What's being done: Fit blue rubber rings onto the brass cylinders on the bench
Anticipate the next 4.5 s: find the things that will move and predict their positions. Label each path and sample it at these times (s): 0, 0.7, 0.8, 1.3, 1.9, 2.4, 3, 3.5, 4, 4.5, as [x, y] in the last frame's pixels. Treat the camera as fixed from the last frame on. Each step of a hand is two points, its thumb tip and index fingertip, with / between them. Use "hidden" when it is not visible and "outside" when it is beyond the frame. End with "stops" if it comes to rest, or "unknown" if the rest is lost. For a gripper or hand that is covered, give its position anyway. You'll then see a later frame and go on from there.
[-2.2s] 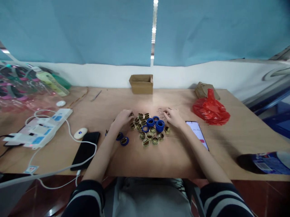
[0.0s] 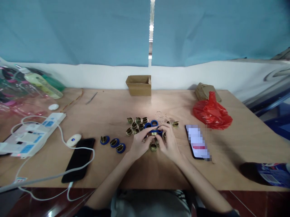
brass cylinder cap: [155, 133] [154, 130] [154, 130] [154, 130] [167, 119] [166, 122] [166, 119] [158, 124] [155, 126] [158, 129]
left hand: [152, 134]/[156, 128] [149, 133]/[151, 131] [149, 133]/[150, 132] [150, 134]/[148, 132] [141, 125]/[142, 124] [149, 120]/[150, 120] [156, 116]/[157, 118] [157, 124]/[160, 120] [157, 129]/[157, 120] [158, 131]/[160, 126]
right hand: [158, 134]/[158, 131] [158, 135]/[156, 133] [157, 135]/[156, 132] [156, 135]/[158, 135] [169, 125]/[167, 120] [169, 126]/[165, 121] [167, 127]/[163, 119] [163, 135]/[157, 131] [159, 134]/[158, 134] [158, 135]/[160, 140]

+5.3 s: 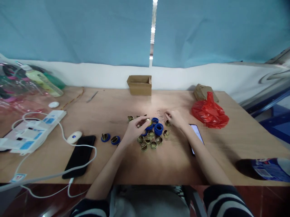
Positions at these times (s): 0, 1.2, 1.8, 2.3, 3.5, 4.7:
brass cylinder cap: [148, 122] [124, 120] stops
brass cylinder cap: [121, 144] [121, 144] [122, 142] [139, 130] [147, 125] [155, 131]
blue rubber ring: [122, 145] [122, 145] [123, 144] [142, 131] [149, 125] [155, 128]
left hand: [150, 122]/[150, 119] [125, 130]/[122, 126] [121, 145]/[122, 142] [142, 132]/[143, 127] [151, 129]/[149, 120] [156, 134]/[158, 127]
right hand: [166, 115]/[166, 118] [166, 125]/[163, 125] [157, 132]/[157, 131] [157, 131]/[157, 130] [158, 131]/[157, 128] [161, 132]/[160, 127]

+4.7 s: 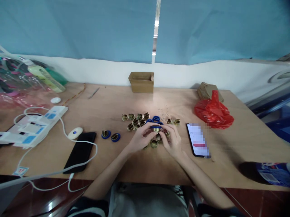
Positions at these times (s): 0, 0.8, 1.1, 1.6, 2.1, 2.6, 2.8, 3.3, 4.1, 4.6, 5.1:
brass cylinder cap: [156, 130] [157, 130] [157, 131] [157, 131] [155, 131] [156, 131] [156, 131] [157, 131] [157, 129] [156, 127] [166, 115]
left hand: [156, 133]/[159, 126] [157, 133]/[160, 126] [157, 133]/[160, 126] [156, 132]/[160, 126] [156, 132]/[160, 127] [155, 132]/[160, 127] [155, 132]/[160, 127] [155, 133]/[155, 125] [153, 133]/[153, 131] [151, 130]/[152, 129] [153, 128]/[153, 126]
right hand: [161, 131]/[161, 126] [162, 132]/[162, 129] [162, 133]/[161, 127] [162, 132]/[161, 127] [162, 133]/[159, 126] [162, 132]/[160, 126] [162, 132]/[160, 126] [161, 131]/[161, 129] [160, 133]/[161, 132] [164, 131]/[160, 133] [177, 121]/[171, 116]

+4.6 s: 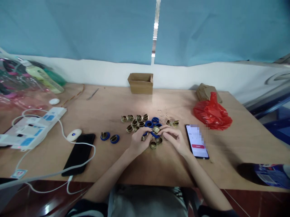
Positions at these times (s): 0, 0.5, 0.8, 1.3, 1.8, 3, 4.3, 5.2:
brass cylinder cap: [156, 129] [165, 117] [168, 120] [169, 120] [164, 118] [154, 127] [153, 113] [153, 113]
blue rubber ring: [155, 134] [155, 129] [159, 127] stops
brass cylinder cap: [114, 139] [114, 139] [114, 139] [114, 139] [114, 139] [114, 139] [114, 139] [140, 129]
blue rubber ring: [115, 140] [115, 140] [115, 140] [115, 140] [115, 140] [115, 140] [115, 140] [143, 129]
left hand: [151, 132]/[151, 131] [152, 130]/[152, 128] [149, 120]/[150, 119] [150, 118]/[149, 120] [155, 117]/[156, 120] [160, 131]/[159, 122] [136, 115]/[134, 113] [140, 133]/[139, 124]
right hand: [163, 133]/[159, 135] [177, 123]/[171, 118] [178, 122]/[173, 119] [180, 122]/[175, 121] [168, 129]/[164, 123] [166, 129]/[166, 129] [176, 121]/[176, 122] [164, 129]/[165, 129]

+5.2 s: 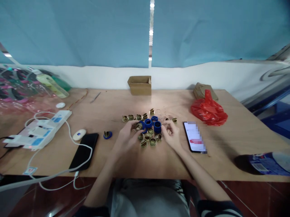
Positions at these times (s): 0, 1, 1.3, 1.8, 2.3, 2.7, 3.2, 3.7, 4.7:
brass cylinder cap: [139, 126] [155, 126] [156, 128] [156, 128] [157, 128] [156, 128] [157, 126] stops
blue rubber ring: [141, 125] [155, 123] [156, 126] stops
left hand: [139, 129]/[138, 121] [156, 130]/[156, 122] [157, 132]/[155, 125] [156, 131]/[156, 124] [155, 131]/[156, 126] [154, 130]/[152, 125] stops

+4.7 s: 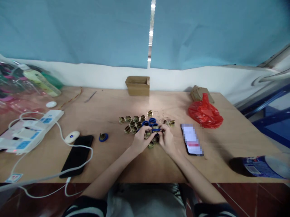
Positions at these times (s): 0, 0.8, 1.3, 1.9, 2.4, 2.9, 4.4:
brass cylinder cap: [155, 128] [157, 125] [153, 126] [154, 131] [159, 129] [177, 124] [174, 128]
left hand: [154, 133]/[151, 129] [151, 129]/[148, 128] [150, 125]/[151, 131] [151, 127]/[149, 136] [152, 128]/[153, 135] [149, 126]/[151, 121] [146, 124]/[145, 119]
right hand: [160, 131]/[159, 129] [165, 127]/[159, 124] [154, 142]/[151, 131] [158, 135]/[157, 126] [157, 133]/[160, 123] [171, 121]/[174, 123] [173, 126]/[176, 129]

